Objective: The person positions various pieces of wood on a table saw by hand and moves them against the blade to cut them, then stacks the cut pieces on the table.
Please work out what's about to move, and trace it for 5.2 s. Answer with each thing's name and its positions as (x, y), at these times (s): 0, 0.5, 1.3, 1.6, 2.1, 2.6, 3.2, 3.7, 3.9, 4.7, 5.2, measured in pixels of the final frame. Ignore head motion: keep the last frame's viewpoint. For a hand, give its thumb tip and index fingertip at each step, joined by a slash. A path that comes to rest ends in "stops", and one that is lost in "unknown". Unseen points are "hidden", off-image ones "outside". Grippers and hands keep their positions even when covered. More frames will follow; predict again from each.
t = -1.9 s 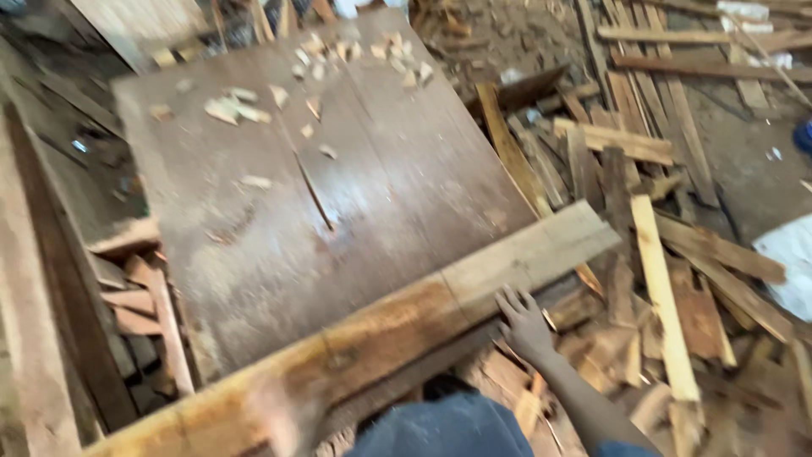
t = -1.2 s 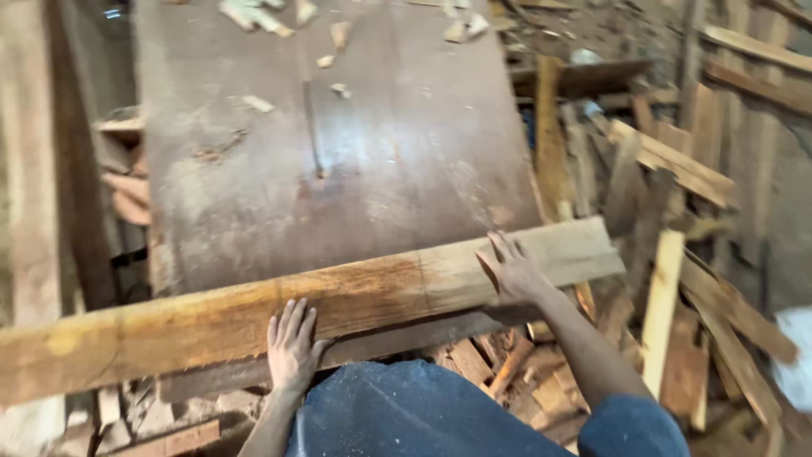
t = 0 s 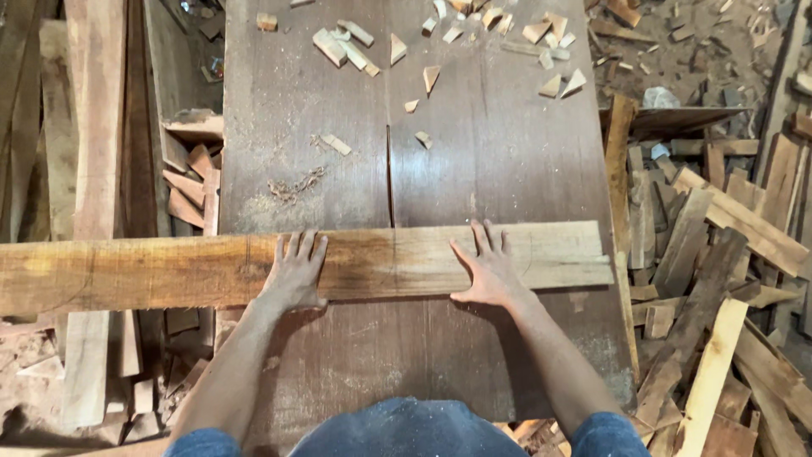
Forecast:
long wooden plank, cut down to a short pale board: (307, 267) (307, 260) (311, 227) (313, 212) (217, 228) (287, 325) (294, 328) (287, 300) (287, 284) (282, 243) (283, 216)
pale gray board with split end: hidden hidden hidden hidden (545, 251) (589, 312) stops
left hand: (322, 305)/(321, 236) (321, 301)/(319, 230) (317, 271)/(315, 200) (318, 257)/(315, 185) (297, 250)/(304, 192) (417, 387)/(431, 315) (365, 385)/(349, 335) (326, 337)/(315, 262) (324, 316)/(313, 245) (314, 285)/(310, 208) (309, 258)/(307, 183)
right hand: (455, 298)/(452, 240) (453, 292)/(450, 235) (449, 259)/(445, 203) (449, 243)/(446, 187) (489, 238)/(533, 206) (557, 329)/(609, 306) (470, 365)/(470, 294) (466, 317)/(460, 255) (462, 298)/(458, 237) (452, 274)/(452, 214) (448, 249)/(448, 191)

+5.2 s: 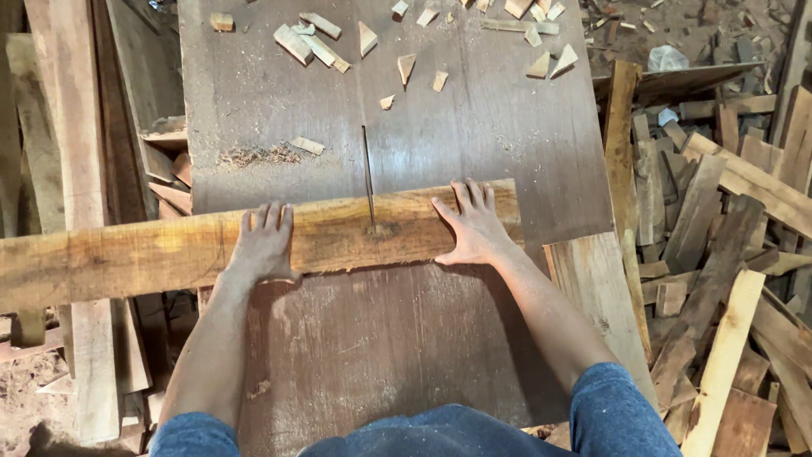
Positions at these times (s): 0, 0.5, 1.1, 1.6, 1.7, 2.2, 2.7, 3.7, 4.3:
long wooden plank, cut down to a short pale board: (261, 246) (175, 235) (245, 384) (279, 392) (277, 388) (267, 310) (262, 284) (271, 216) (216, 334)
short orange-brown wood block: hidden (448, 192) (603, 258) (616, 293) (616, 293) (616, 293) (616, 293) (616, 293) hidden
left hand: (297, 283)/(285, 205) (284, 250)/(265, 174) (394, 396)/(386, 327) (365, 416)/(336, 352) (336, 403)/(309, 340) (335, 327)/(319, 262) (329, 305)/(315, 237) (322, 248)/(310, 177) (351, 366)/(337, 293)
right hand: (441, 261)/(436, 199) (443, 235)/(444, 169) (566, 285)/(629, 255) (465, 401)/(452, 332) (464, 386)/(449, 319) (467, 307)/(448, 244) (461, 287)/(444, 223) (454, 237)/(441, 172) (576, 284)/(640, 244)

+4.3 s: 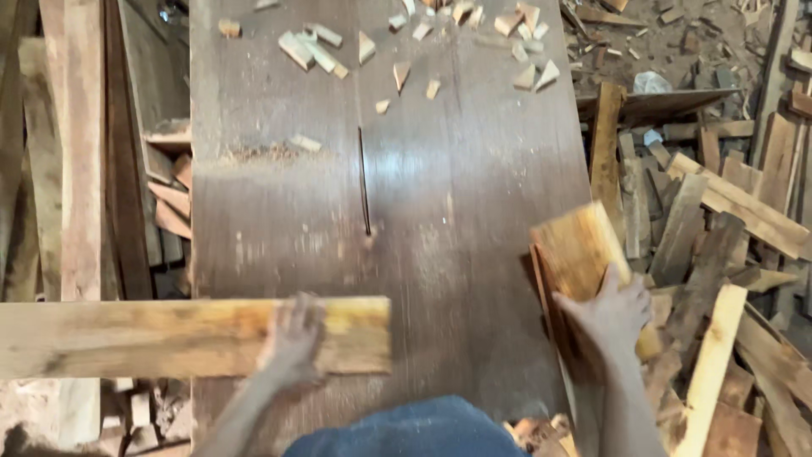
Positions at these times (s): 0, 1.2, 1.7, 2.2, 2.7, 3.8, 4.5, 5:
long wooden plank, cut down to a short pale board: (195, 338) (299, 284) (299, 275) (301, 252) (283, 207) (373, 318) (373, 259) (372, 248)
short golden wood block: (594, 279) (600, 309) (600, 309) (600, 309) (600, 309) hidden hidden hidden
short yellow-orange wood block: hidden hidden hidden hidden (436, 192) (600, 297) stops
left hand: (329, 376)/(319, 302) (312, 324)/(297, 254) (309, 313)/(294, 245) (306, 295)/(291, 226) (299, 244)/(282, 175) (313, 374)/(298, 305) (314, 306)/(303, 244) (308, 294)/(299, 230)
right hand: (549, 298)/(608, 261) (438, 307)/(426, 247) (436, 296)/(423, 238) (431, 278)/(420, 220) (426, 229)/(413, 174) (450, 353)/(440, 289) (452, 290)/(435, 232) (446, 278)/(430, 221)

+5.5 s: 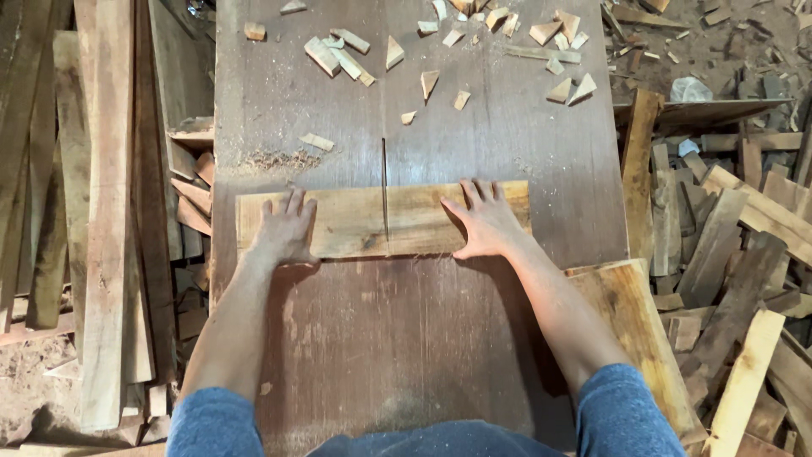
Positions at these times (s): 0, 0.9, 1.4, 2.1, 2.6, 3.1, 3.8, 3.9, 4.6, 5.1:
long wooden plank, cut down to a short pale board: (374, 222) (456, 374) (464, 299) (466, 264) (465, 260) (461, 247) (464, 200) (472, 193) (375, 348) (337, 196)
short yellow wood block with pale streak: (458, 218) (641, 342) stops
left hand: (314, 266)/(310, 199) (396, 383)/(387, 366) (399, 334)/(398, 337) (396, 298)/(397, 301) (403, 313)/(405, 307) (452, 298)/(448, 290) (453, 249)/(443, 237) (465, 290)/(470, 266) (393, 405)/(391, 381) (322, 215)/(306, 203)
right hand: (458, 258)/(446, 198) (444, 426)/(456, 355) (458, 348)/(439, 289) (457, 311)/(437, 254) (456, 302)/(435, 245) (445, 290)/(433, 235) (442, 241)/(434, 188) (449, 233)/(440, 175) (374, 386)/(403, 336) (476, 412)/(507, 386)

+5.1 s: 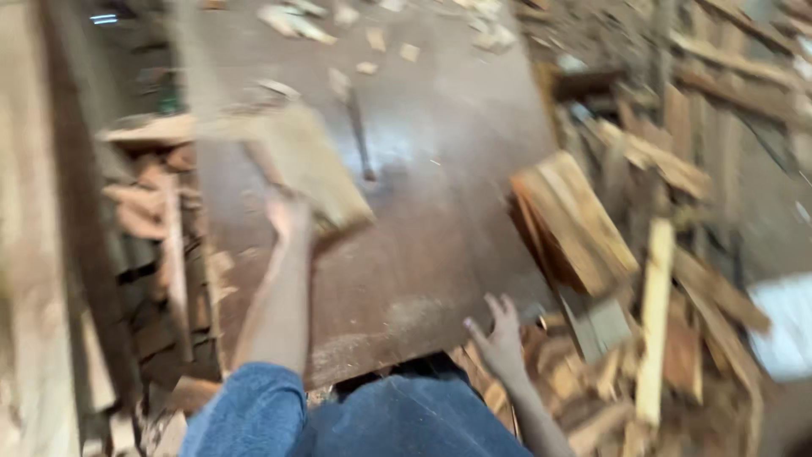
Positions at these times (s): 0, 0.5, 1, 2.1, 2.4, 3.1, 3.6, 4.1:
long wooden plank, cut down to a short pale board: (307, 171) (382, 298) hidden hidden hidden (435, 327) (426, 331) (428, 323)
short yellow wood block with pale streak: (575, 222) (572, 210) (475, 261) (469, 268) (452, 265) (421, 254) (409, 259) (413, 250)
left hand: (295, 190)/(278, 181) (366, 322)/(359, 311) (443, 308)/(428, 287) (452, 338)/(449, 300) (433, 335)/(430, 294) (415, 294)/(387, 278) (394, 261)/(367, 255) (401, 263)/(361, 246)
right hand: (468, 326)/(487, 300) (559, 262)/(602, 212) (457, 304)/(496, 273) (481, 339)/(485, 282) (461, 333)/(457, 287) (427, 285)/(437, 236) (412, 271)/(416, 238) (414, 291)/(414, 245)

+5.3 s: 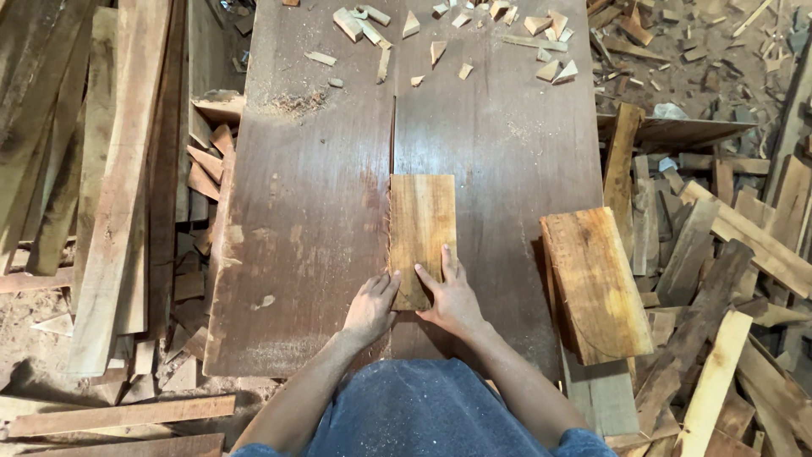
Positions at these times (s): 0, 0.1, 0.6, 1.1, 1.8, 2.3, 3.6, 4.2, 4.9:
long wooden plank, cut down to a short pale board: hidden hidden hidden hidden hidden hidden (457, 379) (493, 334) (507, 372)
short yellow wood block with pale streak: (422, 241) (423, 241) (422, 228) (421, 208) (427, 159) (430, 114) (456, 346) (361, 281) (347, 236)
left hand: (390, 314)/(396, 272) (389, 311)/(396, 271) (390, 296)/(396, 257) (393, 278)/(394, 247) (388, 298)/(382, 277) (374, 315)/(368, 298) (419, 389)/(394, 325) (328, 338)/(325, 279) (303, 267)/(314, 207)
right hand: (418, 316)/(417, 268) (418, 314)/(416, 266) (417, 302)/(416, 253) (415, 280)/(414, 233) (419, 228)/(419, 179) (423, 186)/(424, 139) (495, 362)/(514, 339) (404, 356)/(420, 324) (364, 268)/(347, 274)

